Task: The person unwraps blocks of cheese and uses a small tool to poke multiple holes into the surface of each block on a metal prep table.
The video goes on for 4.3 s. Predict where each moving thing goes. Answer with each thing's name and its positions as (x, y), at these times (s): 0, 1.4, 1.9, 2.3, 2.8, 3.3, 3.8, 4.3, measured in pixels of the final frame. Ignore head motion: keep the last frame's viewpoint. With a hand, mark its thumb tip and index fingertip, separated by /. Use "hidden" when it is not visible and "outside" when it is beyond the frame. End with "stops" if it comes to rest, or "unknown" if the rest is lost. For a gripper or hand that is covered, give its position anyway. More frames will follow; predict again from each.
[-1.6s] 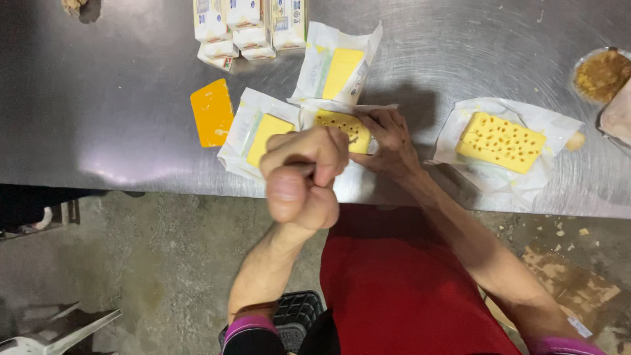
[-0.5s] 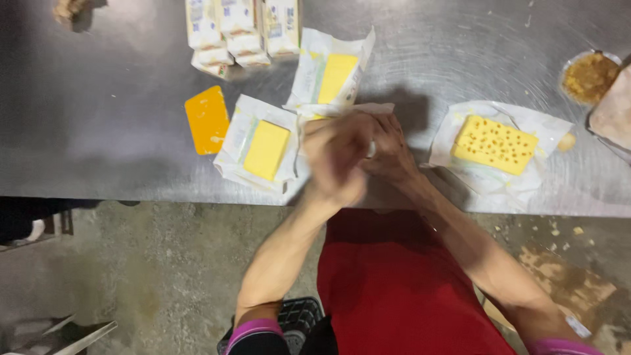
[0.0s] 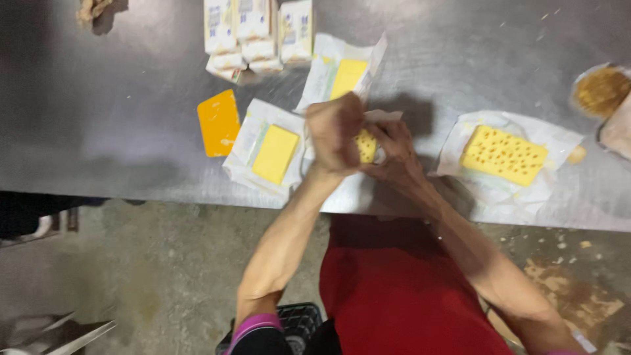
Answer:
yellow cheese block on wrapper: (359, 145) (346, 139) stops
left hand: (331, 138)/(349, 128) (253, 97)/(289, 126) (285, 93)/(307, 121) (285, 93)/(309, 121) (289, 109)/(311, 132) (271, 128)/(303, 152) (238, 137)/(276, 154) (282, 118)/(300, 141)

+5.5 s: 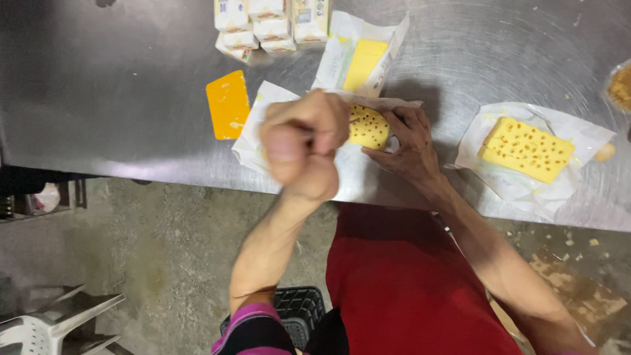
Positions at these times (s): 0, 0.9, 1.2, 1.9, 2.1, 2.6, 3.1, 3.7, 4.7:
metal ice pick: (314, 136) hidden hidden (290, 134) (299, 142) (322, 163) hidden hidden (241, 125)
yellow cheese block on wrapper: (365, 126) (368, 129) (368, 128) (362, 123) (363, 123) (363, 121) (371, 123) (375, 128) (377, 122)
left hand: (304, 128)/(327, 146) (344, 124)/(353, 131) (324, 110)/(344, 128) (260, 138)/(306, 154) (317, 124)/(333, 149) (318, 166)/(333, 178) (366, 116)/(369, 136) (368, 134)/(372, 144) (279, 105)/(263, 134)
right hand: (366, 152)/(379, 111) (365, 154)/(378, 111) (367, 153)/(378, 112) (368, 151)/(380, 110) (368, 151)/(381, 111) (370, 147)/(384, 108) (370, 150)/(384, 110) (371, 151)/(382, 110) (430, 103)/(424, 89)

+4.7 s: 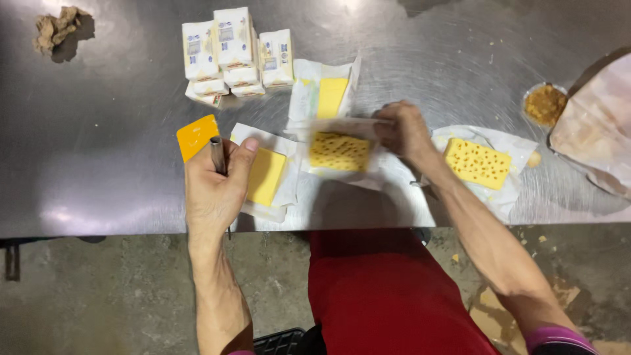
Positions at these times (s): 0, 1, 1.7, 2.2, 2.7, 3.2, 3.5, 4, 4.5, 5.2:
metal ice pick: (219, 163) (277, 173) (223, 211) (206, 201) (283, 160) hidden hidden hidden hidden hidden
yellow cheese block on wrapper: (340, 152) (466, 70) stops
yellow cheese block on wrapper: (331, 98) (331, 98) (345, 87) (355, 159) (349, 165) (355, 168) (351, 166) (352, 167) (353, 165) (358, 165)
left hand: (253, 142)/(239, 169) (299, 174)/(289, 176) (246, 201)/(242, 220) (185, 192)/(228, 209) (252, 142)/(284, 174) (307, 145)/(321, 173) (297, 154)/(309, 184) (304, 153)/(308, 178) (326, 155)/(322, 184) (376, 153)/(369, 166)
right hand: (383, 132)/(375, 121) (320, 226)/(264, 209) (376, 85)/(354, 80) (345, 187)/(332, 182) (349, 199)/(371, 153) (346, 194)/(366, 160) stops

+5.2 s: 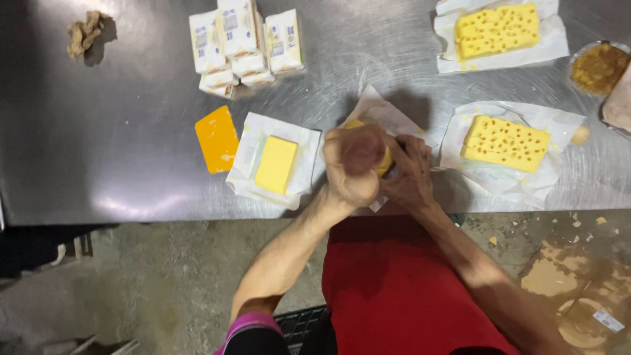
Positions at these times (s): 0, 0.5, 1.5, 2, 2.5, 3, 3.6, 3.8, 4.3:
metal ice pick: hidden hidden (365, 141) (360, 143) (355, 146) (348, 143) (341, 140) (345, 146) (345, 138)
left hand: (376, 138)/(372, 152) (344, 181)/(351, 196) (314, 150)/(331, 179) (362, 138)/(360, 161) (306, 168)/(316, 193) (334, 122)/(337, 148) (293, 138)/(313, 167) (294, 140)/(315, 172) (324, 144)/(332, 167)

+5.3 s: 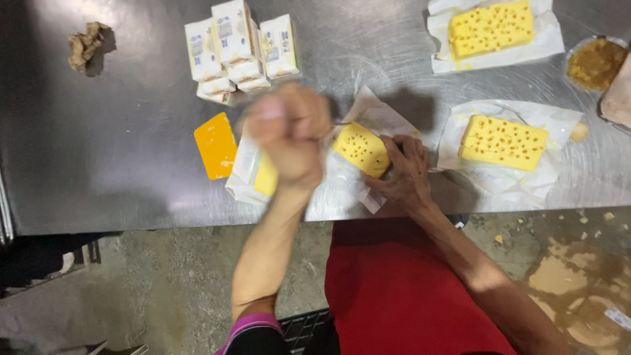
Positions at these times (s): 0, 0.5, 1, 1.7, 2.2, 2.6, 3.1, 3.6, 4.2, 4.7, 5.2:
metal ice pick: (338, 123) (327, 130) hidden hidden (375, 145) hidden hidden hidden hidden (342, 131) hidden
yellow cheese block on wrapper: (361, 149) (363, 145) (365, 145) (375, 152) (370, 146) (365, 142) (364, 138) (368, 141) (366, 140) (365, 139) (373, 144)
left hand: (261, 106)/(292, 143) (271, 98)/(290, 131) (267, 104)/(292, 141) (335, 111)/(353, 146) (335, 133)/(350, 163) (336, 157)/(343, 186) (367, 151)/(362, 169) (325, 177)/(333, 196) (327, 146)/(336, 168) (285, 143)/(311, 171) (330, 110)/(346, 137)

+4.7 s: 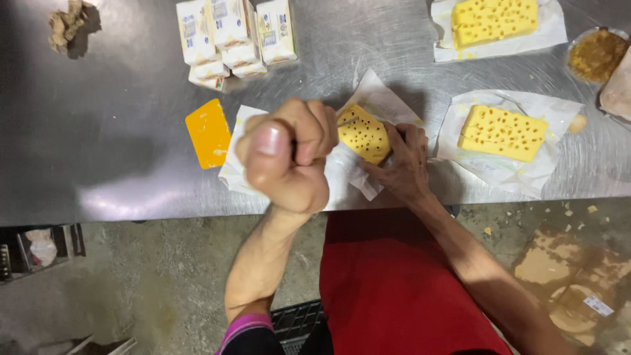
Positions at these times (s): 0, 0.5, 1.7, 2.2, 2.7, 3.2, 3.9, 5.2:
metal ice pick: (344, 123) hidden (330, 129) (331, 128) (332, 121) (333, 114) (363, 129) (239, 182)
yellow cheese block on wrapper: (363, 134) (370, 140) (365, 135) (364, 136) (363, 140) (361, 138) (366, 138) (344, 149)
left hand: (286, 134)/(311, 164) (333, 101)/(347, 130) (277, 101)/(298, 136) (271, 109)/(293, 141) (303, 87)/(332, 121) (274, 75)/(301, 122) (313, 102)/(328, 142) (132, 177)/(197, 205)
right hand: (362, 164)/(383, 125) (363, 166)/(383, 126) (363, 166)/(386, 126) (360, 166)/(385, 129) (361, 169)/(381, 129) (363, 168)/(383, 130) (362, 167)/(383, 128) (369, 164)/(337, 133)

